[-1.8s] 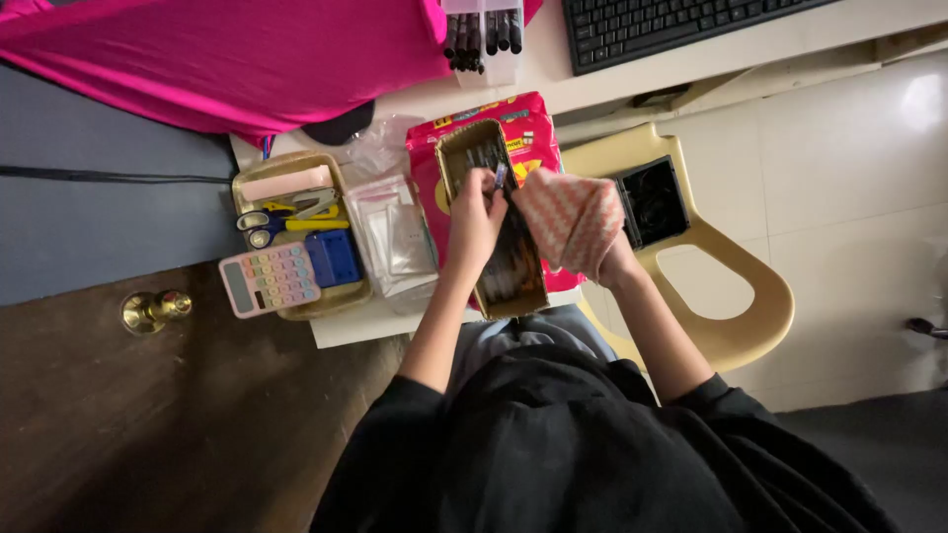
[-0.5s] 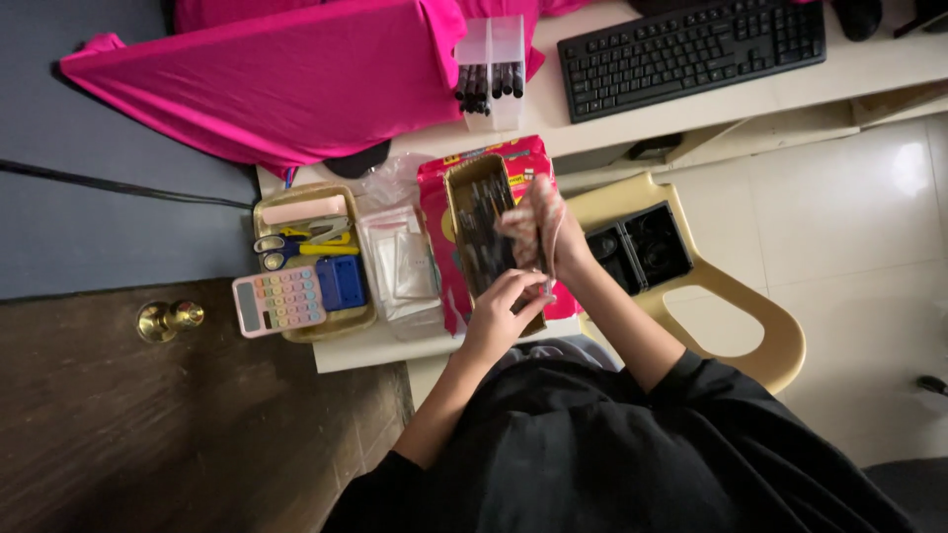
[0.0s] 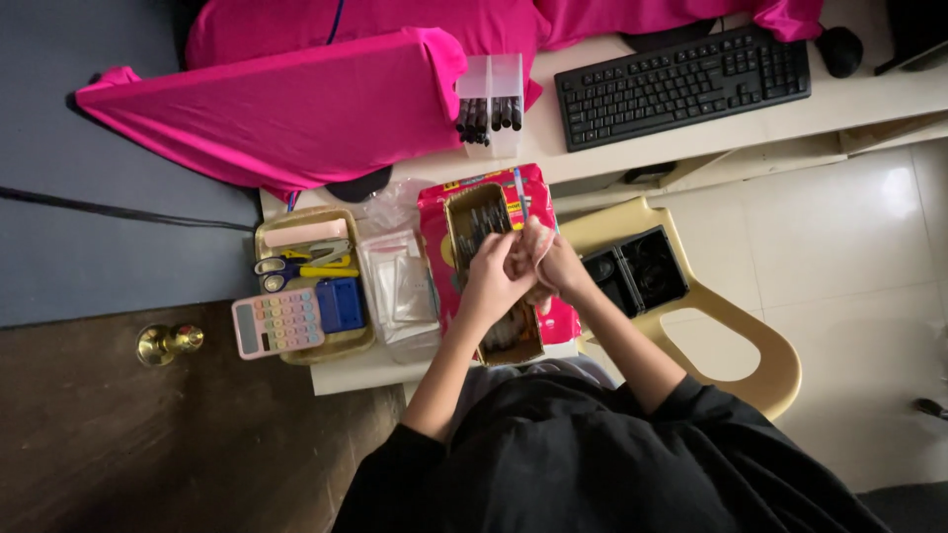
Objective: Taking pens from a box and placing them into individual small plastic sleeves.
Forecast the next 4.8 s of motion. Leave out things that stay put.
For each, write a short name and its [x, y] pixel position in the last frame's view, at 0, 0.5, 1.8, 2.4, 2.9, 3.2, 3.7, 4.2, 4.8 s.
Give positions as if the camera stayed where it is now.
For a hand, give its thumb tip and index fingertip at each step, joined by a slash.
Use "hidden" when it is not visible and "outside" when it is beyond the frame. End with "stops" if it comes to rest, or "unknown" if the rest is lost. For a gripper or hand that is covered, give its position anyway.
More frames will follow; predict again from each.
pink and white patterned cloth: [533, 252] [522, 217] [548, 230] [539, 210] [532, 221] [527, 215] [527, 201] [530, 179] [527, 184]
blue ballpoint pen: [524, 210] [515, 148] hidden hidden hidden hidden hidden hidden hidden
blue ballpoint pen: hidden hidden hidden [543, 214] [533, 199] [515, 174] [514, 153] [514, 134] [510, 138]
left hand: [534, 271]/[520, 233] [513, 179]/[509, 162] [493, 221]/[482, 212] [535, 272]/[526, 241] [528, 258]/[514, 232] [525, 244]/[512, 193] [519, 183]/[510, 147] [511, 141]/[500, 130] [497, 199]/[493, 197]
right hand: [537, 221]/[526, 243] [526, 181]/[522, 198] [559, 193]/[522, 208] [547, 179]/[527, 179] [536, 186]/[508, 204] [527, 192]/[515, 215] [524, 162]/[510, 166] [525, 148]/[514, 150] [532, 160]/[513, 158]

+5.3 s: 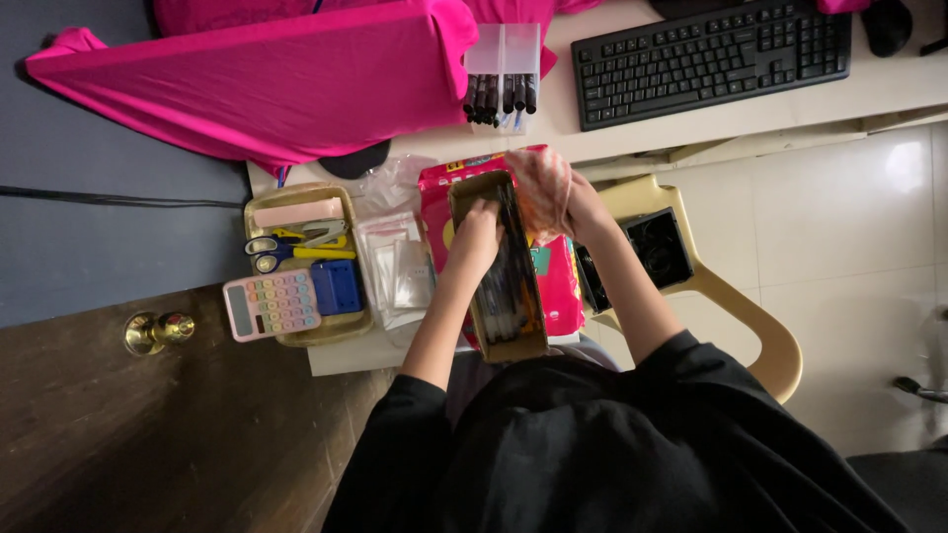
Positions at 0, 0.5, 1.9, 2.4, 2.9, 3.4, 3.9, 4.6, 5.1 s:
pink and white patterned cloth: [541, 190] [552, 225] [530, 238] [564, 180] [550, 198] [557, 202] [547, 231] [549, 244] [531, 250]
blue ballpoint pen: hidden hidden [548, 204] [502, 204] [500, 140] hidden hidden hidden hidden
left hand: [502, 227]/[498, 208] [513, 265]/[507, 243] [524, 275]/[516, 274] [489, 249]/[485, 259] [491, 164]/[489, 170] [493, 176]/[497, 180] [500, 228]/[495, 207] [519, 279]/[510, 260] [519, 276]/[506, 267]
right hand: [548, 172]/[537, 161] [563, 214]/[547, 206] [537, 230]/[526, 226] [572, 163]/[559, 164] [564, 175]/[550, 180] [577, 177]/[550, 174] [565, 211]/[547, 200] [569, 224]/[548, 220] [534, 250]/[524, 232]

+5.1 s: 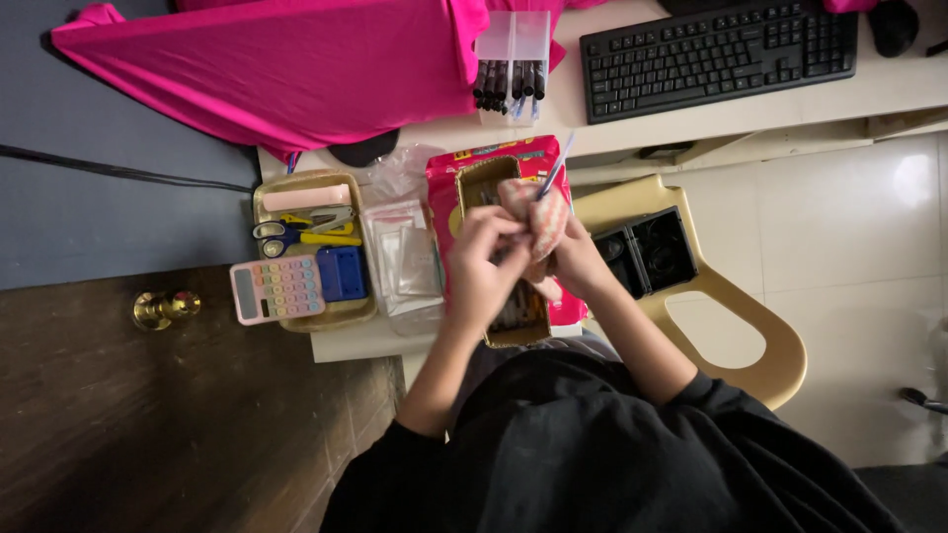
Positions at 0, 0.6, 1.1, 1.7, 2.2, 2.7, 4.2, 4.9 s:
pink and white patterned cloth: [539, 222] [545, 210] [568, 167] [570, 177] [573, 180] [559, 170] [589, 146] [580, 143]
blue ballpoint pen: [548, 181] [557, 181] [552, 198] [514, 130] [515, 96] hidden hidden hidden
blue ballpoint pen: hidden hidden hidden hidden [546, 126] hidden [582, 98] [549, 105]
left hand: [528, 237]/[516, 226] [541, 249]/[530, 244] [539, 237]/[546, 235] [502, 158]/[505, 178] [523, 118]/[517, 129] [513, 116]/[507, 127] [580, 101]/[572, 104] [561, 117]/[554, 134]
right hand: [542, 222]/[533, 205] [558, 198]/[548, 202] [581, 125]/[576, 161] [599, 147]/[586, 149] [594, 151]/[576, 150] [560, 110]/[560, 103] [589, 125]/[586, 130] [575, 140]/[580, 136]

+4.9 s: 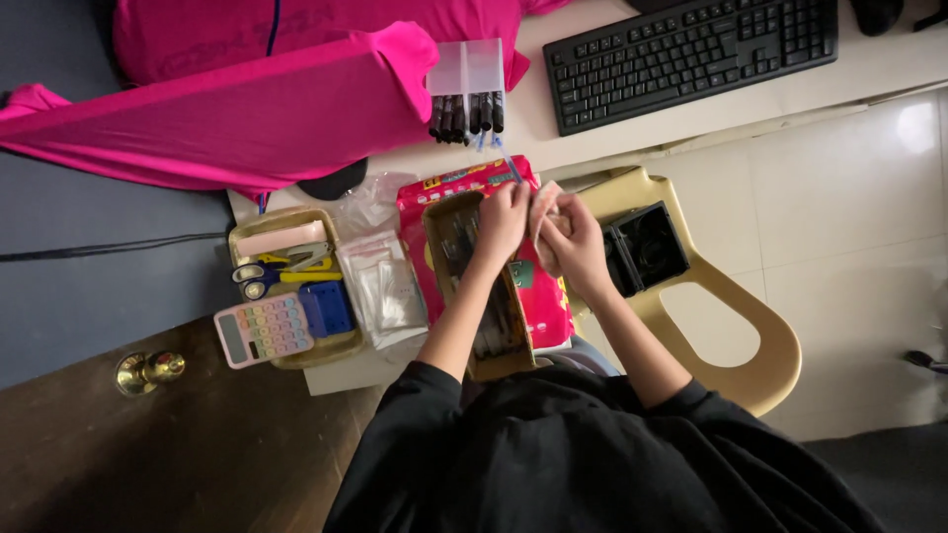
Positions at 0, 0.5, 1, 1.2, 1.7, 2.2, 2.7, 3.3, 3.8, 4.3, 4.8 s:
pink and white patterned cloth: [547, 219] [493, 200] [497, 266] [506, 268] [523, 317] [522, 299] [481, 317] [532, 260] [534, 241] [531, 237] [531, 265]
blue ballpoint pen: hidden hidden hidden hidden hidden hidden [505, 282] [520, 294] [491, 230] [491, 182] hidden
left hand: [526, 181]/[523, 195] [482, 186]/[477, 177] [504, 277]/[500, 265] [476, 276]/[475, 280] [470, 308]/[470, 305] [483, 342]/[480, 327] [486, 360]/[470, 348] [503, 344]/[512, 336] [480, 262]/[475, 262] [480, 198]/[488, 192] [477, 275]/[475, 270]
right hand: [540, 217]/[546, 211] [489, 198]/[494, 175] [511, 286]/[520, 258] [540, 273]/[530, 255] [527, 328]/[511, 300] [538, 298]/[525, 286] [492, 315]/[480, 315] [549, 222]/[535, 235] [559, 201]/[540, 210] [549, 197]/[521, 198] [549, 240]/[526, 251]

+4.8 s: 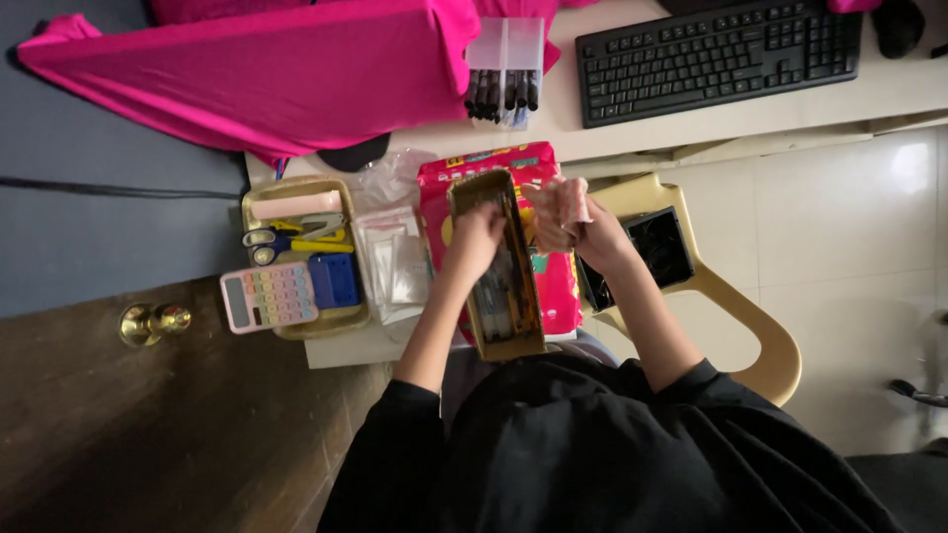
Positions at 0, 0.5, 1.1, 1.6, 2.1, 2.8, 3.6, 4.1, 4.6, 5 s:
pink and white patterned cloth: [558, 212] [552, 233] [511, 237] [565, 192] [571, 190] [572, 199] [559, 232] [557, 243] [518, 254] [529, 228]
blue ballpoint pen: hidden hidden [537, 200] [548, 228] [549, 196] [506, 125] [506, 136] [506, 136] hidden hidden
left hand: [501, 222]/[500, 217] [518, 274]/[506, 256] [513, 249]/[499, 251] [532, 271]/[527, 274] [524, 240]/[525, 261] [518, 148]/[507, 165] [512, 259]/[514, 243] [522, 280]/[517, 270] [515, 262]/[501, 255] [508, 266]/[503, 243]
right hand: [580, 187]/[555, 197] [569, 211]/[551, 220] [520, 226]/[504, 224] [583, 163]/[561, 176] [611, 154]/[585, 158] [609, 167]/[573, 166] [578, 202]/[540, 205] [582, 208]/[540, 212] [520, 241]/[506, 235] [544, 197]/[519, 219]

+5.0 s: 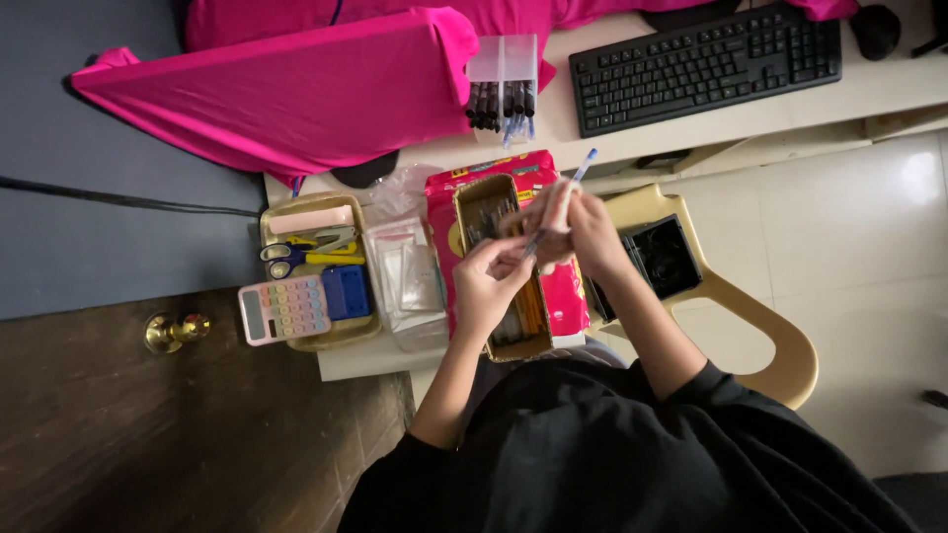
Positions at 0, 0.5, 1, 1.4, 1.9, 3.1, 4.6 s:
pink and white patterned cloth: [550, 222] [591, 175] [564, 166] [552, 153] [555, 148] [557, 138] [569, 238]
clear plastic pen organizer: [501, 87] [501, 87] [501, 87] [501, 87] [519, 73] [518, 58] [511, 85]
blue ballpoint pen: [563, 201] [574, 202] [512, 108] [526, 86] hidden hidden hidden
left hand: [531, 258]/[526, 237] [542, 248]/[548, 242] [508, 138]/[505, 129] [525, 107]/[515, 75] [539, 91]/[528, 67] [541, 81]/[532, 78] [503, 258]/[508, 248]
right hand: [563, 192]/[540, 214] [617, 138]/[583, 153] [593, 123]/[561, 123] [557, 93]/[546, 90] [559, 81]/[549, 82] [562, 75]/[556, 74] [586, 214]/[560, 217]

